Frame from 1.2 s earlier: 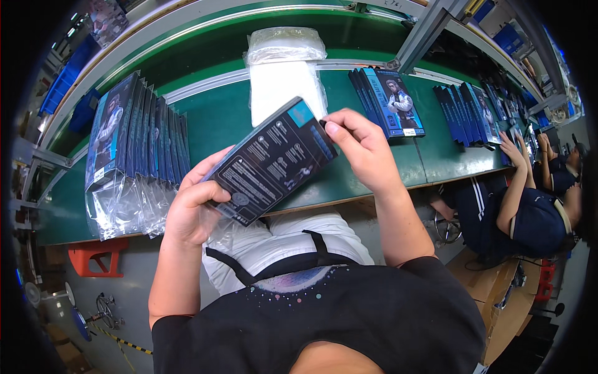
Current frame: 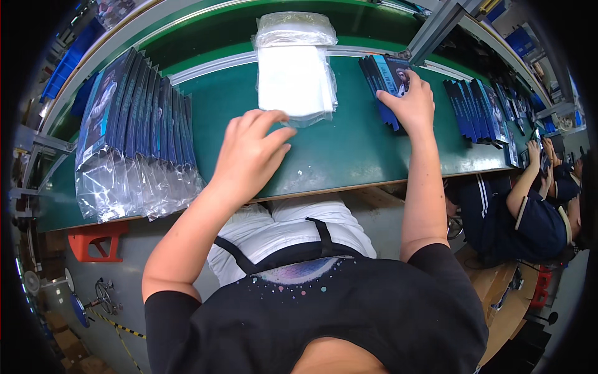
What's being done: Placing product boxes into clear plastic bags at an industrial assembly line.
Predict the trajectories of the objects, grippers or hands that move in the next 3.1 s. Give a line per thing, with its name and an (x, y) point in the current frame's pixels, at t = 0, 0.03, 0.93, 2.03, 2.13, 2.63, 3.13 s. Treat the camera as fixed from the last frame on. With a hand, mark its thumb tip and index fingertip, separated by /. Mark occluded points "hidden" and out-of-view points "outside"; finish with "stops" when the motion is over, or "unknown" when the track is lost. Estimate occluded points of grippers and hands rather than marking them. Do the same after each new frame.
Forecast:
blue product box: (400, 86) (397, 82) (335, 177) (325, 152) (322, 150) (313, 153) (301, 126)
clear plastic bag: (295, 82) (295, 82) (297, 79) (297, 78) (297, 78) (297, 91) (276, 95)
left hand: (278, 146)/(282, 135) (283, 142)/(289, 130) (275, 115)/(280, 107) (264, 121)/(269, 114) (267, 122)/(274, 111) (278, 105)/(280, 101) (284, 99)/(295, 90)
right hand: (379, 91)/(412, 73) (380, 90)/(413, 72) (349, 156)/(318, 131) (328, 132)/(331, 102) (328, 130)/(334, 102) (327, 135)/(338, 143) (318, 178)/(334, 83)

